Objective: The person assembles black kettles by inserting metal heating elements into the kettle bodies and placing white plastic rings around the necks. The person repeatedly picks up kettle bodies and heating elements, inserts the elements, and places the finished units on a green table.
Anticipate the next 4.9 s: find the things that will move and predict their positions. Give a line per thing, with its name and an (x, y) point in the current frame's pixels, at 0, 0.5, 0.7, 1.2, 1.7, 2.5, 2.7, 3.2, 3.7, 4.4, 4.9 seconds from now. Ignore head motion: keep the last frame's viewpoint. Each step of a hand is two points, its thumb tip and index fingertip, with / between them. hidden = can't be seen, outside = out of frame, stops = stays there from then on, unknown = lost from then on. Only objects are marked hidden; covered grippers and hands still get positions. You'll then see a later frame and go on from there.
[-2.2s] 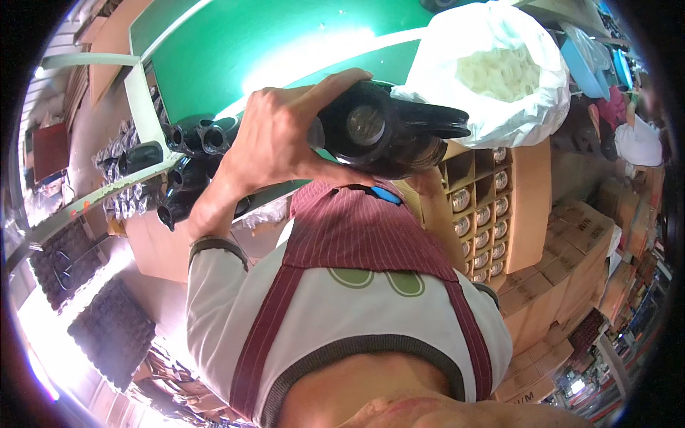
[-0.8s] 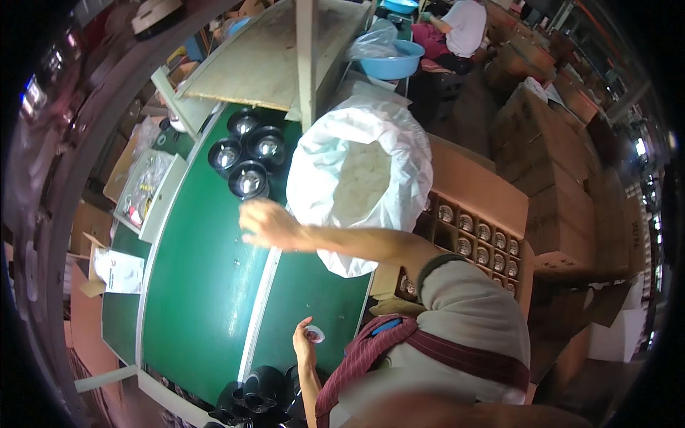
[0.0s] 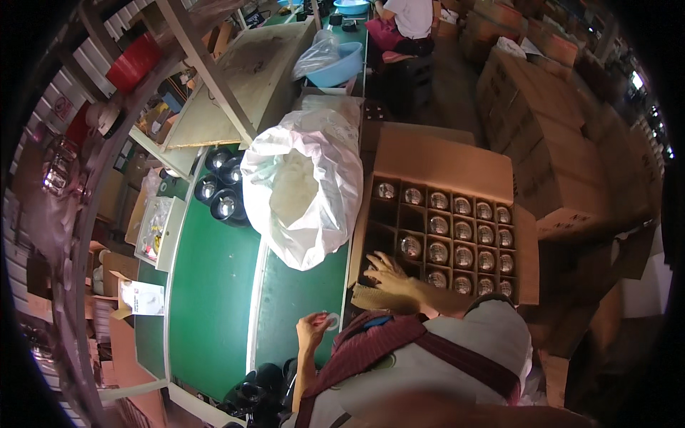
black kettle body: hidden hidden hidden (291, 386) (291, 386) (246, 348) (288, 319) (287, 311) (273, 300) (260, 289) (251, 277)
shiny silver kettle insert: hidden (380, 267) (380, 273) (347, 305) (300, 314) (315, 292) (311, 295) (311, 300) (298, 288) (282, 276) (276, 260)
white plastic ring: (331, 321) (350, 302) (353, 289) (320, 330) (273, 342) (294, 296) (298, 298) (306, 302) (294, 289) (279, 276) hidden
left hand: (330, 319)/(326, 315) (345, 310)/(341, 305) (346, 300)/(345, 295) (312, 333)/(303, 325) (282, 347)/(254, 336) (269, 368)/(247, 366) (316, 340)/(260, 323) (302, 345)/(240, 314) (285, 329)/(223, 306) (271, 312)/(211, 299) (262, 299)/(197, 301)
right hand: (378, 283)/(365, 272) (385, 285)/(378, 257) (397, 281)/(393, 256) (364, 295)/(345, 277) (315, 316)/(296, 282) (318, 276)/(310, 284) (318, 287)/(304, 292) (325, 281)/(312, 282) (316, 276)/(303, 280) (312, 267)/(300, 274) (296, 270)/(284, 276)

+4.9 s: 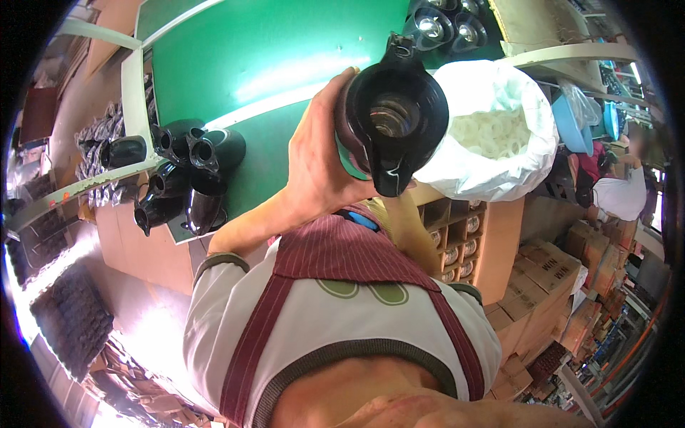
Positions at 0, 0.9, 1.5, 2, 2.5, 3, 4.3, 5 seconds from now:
black kettle body: (392, 118) (376, 99) outside outside stops
shiny silver kettle insert: (393, 116) (361, 88) outside outside stops
shiny silver kettle insert: hidden hidden hidden hidden (456, 243) (428, 235) (386, 211) (371, 165)
white plastic ring: hidden hidden hidden hidden hidden (476, 139) (348, 187) (330, 147)
left hand: (405, 182)/(348, 71) (381, 165)/(353, 87) (307, 10)/(340, 12) (336, 114)/(343, 114) (462, 138)/(468, 134) (472, 148)/(476, 137) (346, 189)/(360, 165) (221, 145)/(182, 144)
right hand: (396, 149)/(375, 129) (418, 157)/(411, 117) (349, 23)/(361, 6) (389, 4)/outside (430, 211)/(433, 211) (416, 226)/(438, 228) (380, 221)/(401, 182) (400, 163)/(378, 149)

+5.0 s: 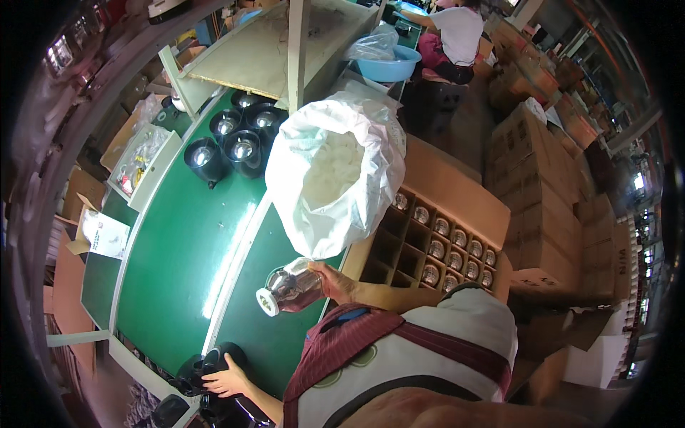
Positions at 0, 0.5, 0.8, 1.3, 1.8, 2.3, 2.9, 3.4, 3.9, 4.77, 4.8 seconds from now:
black kettle body: (225, 364) (201, 317) (291, 286) (306, 286) (292, 258) (220, 194) (229, 177) stops
shiny silver kettle insert: (293, 287) (301, 270) (317, 270) (289, 296) (266, 272) (216, 186) (224, 171) stops
shiny silver kettle insert: (430, 275) (430, 275) (430, 275) (430, 275) (430, 275) (430, 275) (430, 275) (430, 275) (429, 272) (367, 296) (362, 294)
white plastic ring: (267, 302) (279, 269) hidden hidden hidden hidden hidden hidden hidden hidden hidden
left hand: (221, 357)/(197, 377) (195, 350)/(173, 345) (300, 325)/(241, 283) (303, 335)/(259, 275) (294, 303)/(225, 258) (235, 252)/(213, 249) (247, 251)/(244, 245) (318, 179)/(316, 176) (318, 175)/(316, 167) (329, 301)/(324, 287) (324, 305)/(318, 291)
right hand: (311, 263)/(294, 268) (324, 244)/(298, 254) (330, 257)/(303, 261) (325, 258)/(302, 264) (335, 237)/(311, 232) (229, 212)/(226, 200) (295, 277)/(295, 272) (419, 282)/(426, 278) (410, 278)/(428, 257) (388, 277)/(368, 271) (382, 277)/(362, 273)

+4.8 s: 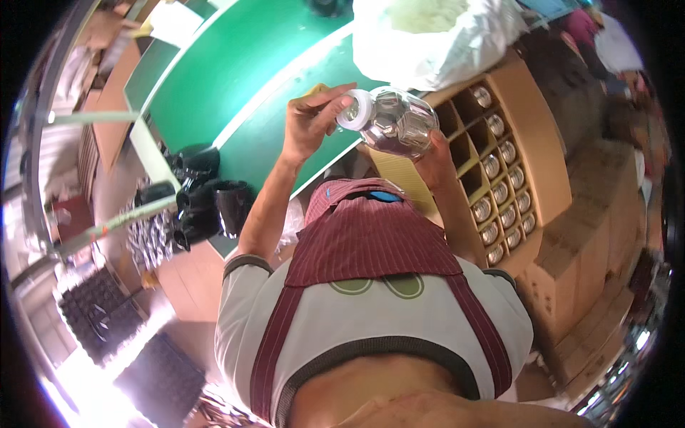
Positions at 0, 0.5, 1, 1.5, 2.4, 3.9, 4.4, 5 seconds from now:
black kettle body: (233, 207) (233, 207) (236, 206) (251, 174) (370, 84) (424, 145) (414, 121) (341, 55)
shiny silver kettle insert: (397, 122) (305, 121) (284, 129) (324, 125) (403, 137) (431, 149) (409, 108) (297, 38)
white plastic ring: (354, 109) (273, 127) (262, 133) (289, 114) hidden hidden hidden hidden
left hand: (350, 102)/(353, 88) (243, 147)/(233, 140) (239, 222)/(214, 224) (259, 194)/(228, 171) (360, 90)/(414, 83) (399, 159)/(452, 103) (372, 135)/(421, 71) (302, 62)/(295, 21)
right hand: (427, 129)/(408, 117) (337, 109)/(321, 105) (309, 113)/(298, 118) (349, 126)/(340, 132) (412, 137)/(398, 132) (455, 183)/(444, 149) (442, 141)/(437, 118) (407, 77)/(387, 65)

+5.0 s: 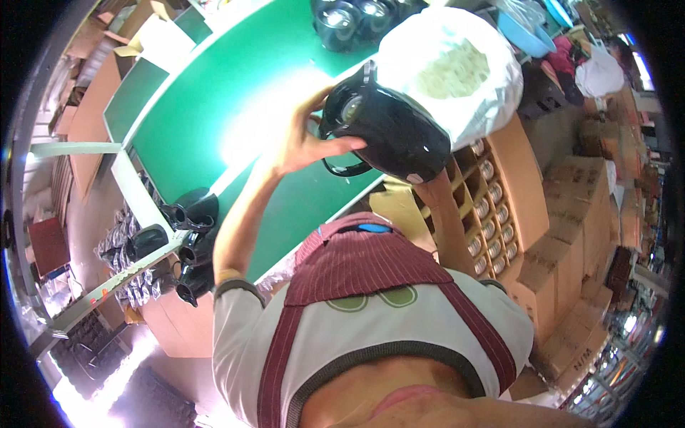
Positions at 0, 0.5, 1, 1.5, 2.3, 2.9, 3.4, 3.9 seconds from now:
black kettle body: (385, 128) (279, 34) (294, 12) stops
shiny silver kettle insert: (351, 109) (281, 23) (293, 11) (295, 5) stops
shiny silver kettle insert: hidden hidden hidden hidden (476, 199) (435, 198) (359, 190) (338, 172)
white plastic ring: hidden hidden (302, 214) (329, 190) (364, 202) (428, 195) (331, 204) (313, 172)
left hand: (363, 145)/(346, 85) (266, 112)/(276, 117) (296, 190)/(307, 193) (334, 191)/(334, 184) (362, 204)/(360, 196) (425, 190)/(426, 176) (319, 210)/(314, 194) (193, 186)/(159, 214)
right hand: (435, 149)/(417, 134) (291, 48)/(291, 34) (293, 28)/(295, 16) (426, 208)/(434, 201) (464, 199)/(490, 197) (462, 200)/(442, 182) (391, 177)/(366, 174) (366, 156)/(341, 157)

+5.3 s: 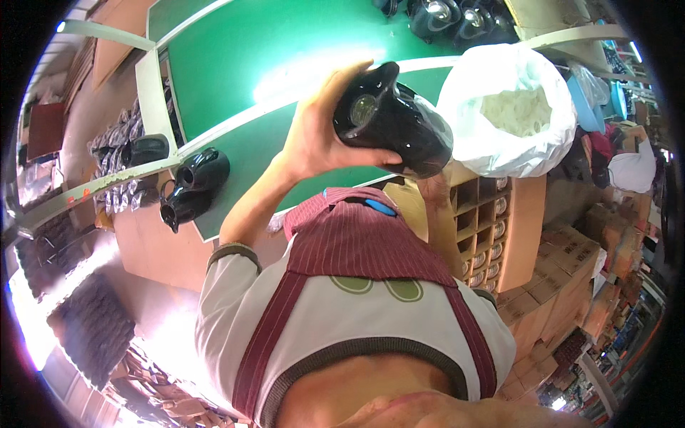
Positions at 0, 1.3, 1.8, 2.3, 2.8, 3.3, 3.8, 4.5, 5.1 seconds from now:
black kettle body: (392, 121) (393, 14) stops
black kettle body: (203, 169) (203, 169) (203, 169) (203, 169) (203, 169) (203, 169) (228, 138) (370, 144) (366, 106)
shiny silver kettle insert: (364, 110) (394, 6) stops
shiny silver kettle insert: (441, 256) (441, 256) (432, 251) (471, 271) (433, 180) (347, 145) (353, 126) (394, 154) (346, 106)
white plastic ring: hidden hidden hidden (481, 151) (406, 150) (301, 138) (325, 117) hidden hidden
left hand: (388, 156)/(372, 63) (453, 102)/(462, 95) (481, 98)/(483, 92) (475, 153)/(480, 148) (395, 167)/(410, 155) (300, 161)/(286, 121) (226, 153)/(185, 124) (354, 186)/(348, 87) (369, 146)/(324, 55)
right hand: (435, 150)/(426, 129) (416, 171)/(425, 164) (424, 252)/(439, 255) (470, 271)/(482, 276) (454, 195)/(444, 177) (361, 161)/(384, 120) (389, 120)/(364, 116) (407, 150)/(385, 134) (402, 117)/(387, 103)

